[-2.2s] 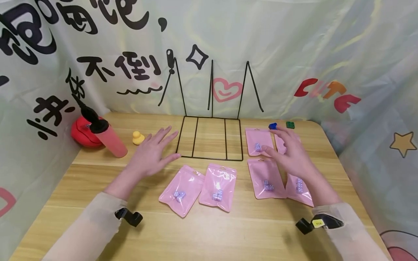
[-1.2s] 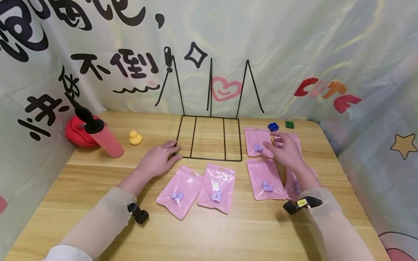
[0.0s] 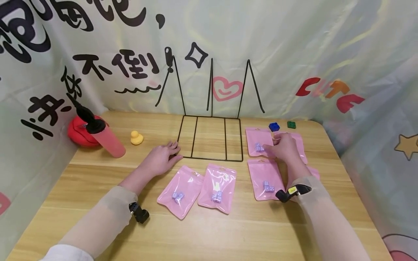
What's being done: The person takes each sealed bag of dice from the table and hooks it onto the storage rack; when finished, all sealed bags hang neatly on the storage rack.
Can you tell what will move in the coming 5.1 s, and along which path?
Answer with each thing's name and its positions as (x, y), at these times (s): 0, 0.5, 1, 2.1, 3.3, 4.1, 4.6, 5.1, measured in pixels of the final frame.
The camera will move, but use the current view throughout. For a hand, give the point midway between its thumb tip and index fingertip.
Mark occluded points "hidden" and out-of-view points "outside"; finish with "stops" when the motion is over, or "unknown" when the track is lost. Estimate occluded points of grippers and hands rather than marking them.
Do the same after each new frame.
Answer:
pink sealed bag of dice: (259, 142) (260, 142) (261, 141) (259, 135) (258, 132) (255, 123) (250, 113) (251, 103)
right hand: (274, 143) (275, 145) (276, 143) (274, 142) (274, 139) (270, 131) (265, 121) (265, 112)

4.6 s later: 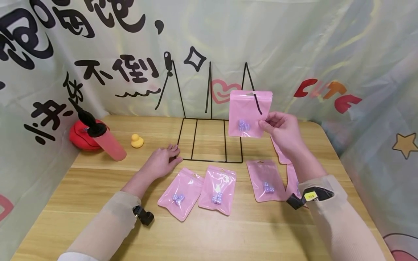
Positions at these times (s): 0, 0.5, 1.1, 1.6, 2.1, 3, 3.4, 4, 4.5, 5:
pink sealed bag of dice: (249, 115) (248, 104) (245, 101) (246, 98) stops
pink sealed bag of dice: (281, 153) (281, 153) (281, 153) (281, 153) (281, 153) (281, 153) (281, 146) stops
right hand: (263, 122) (263, 113) (262, 108) (266, 108) (279, 121) (302, 147) (303, 151) unknown

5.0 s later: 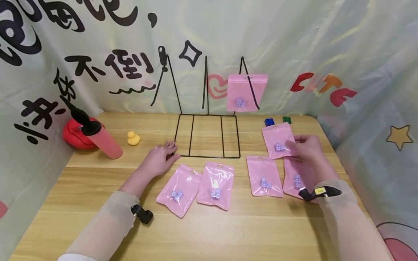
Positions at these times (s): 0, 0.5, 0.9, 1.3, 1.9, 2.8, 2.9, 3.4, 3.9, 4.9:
pink sealed bag of dice: (279, 140) (283, 135) (282, 131) (274, 134) (262, 137) (255, 127) (255, 127) (251, 117) (249, 110) (250, 107)
right hand: (293, 141) (297, 141) (294, 137) (285, 141) (273, 144) (267, 134) (266, 133) (262, 124) (260, 117) (283, 138)

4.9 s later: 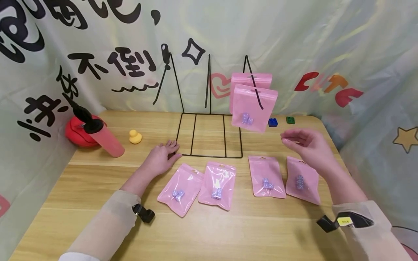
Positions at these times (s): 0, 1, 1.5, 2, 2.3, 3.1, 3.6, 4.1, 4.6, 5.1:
pink sealed bag of dice: (302, 180) (302, 180) (304, 179) (304, 178) (307, 170) (291, 150) (270, 146) (253, 140) (238, 135) (217, 134)
right hand: (287, 138) (324, 170) (322, 175) (319, 170) (323, 162) (307, 146) (288, 141) (270, 137) (256, 132) (236, 130)

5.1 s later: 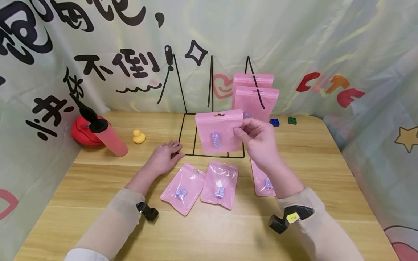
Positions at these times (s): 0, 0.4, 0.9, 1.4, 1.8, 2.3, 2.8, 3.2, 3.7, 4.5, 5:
pink sealed bag of dice: (219, 132) (211, 125) (208, 123) (210, 109) (210, 100) (210, 97) stops
pink sealed bag of dice: (263, 182) (263, 182) (263, 182) (263, 182) (263, 182) (263, 182) (263, 182) (263, 182) (263, 182) (263, 182) (272, 173)
right hand: (238, 129) (229, 123) (226, 119) (227, 109) (226, 101) (226, 101) (236, 118) (243, 138) (260, 151) (286, 166) (286, 174)

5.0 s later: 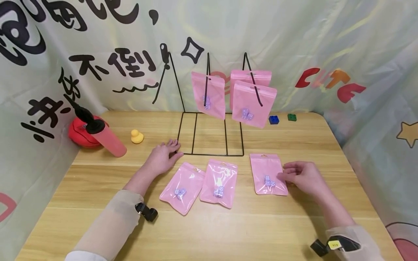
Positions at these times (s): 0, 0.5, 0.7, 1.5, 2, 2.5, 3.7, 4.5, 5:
pink sealed bag of dice: (268, 175) (270, 174) (269, 174) (262, 161) (254, 153) (241, 145) (214, 135) (199, 125) (200, 125)
right hand: (285, 172) (286, 173) (287, 173) (282, 163) (276, 154) (265, 146) (238, 136) (224, 129) (224, 129)

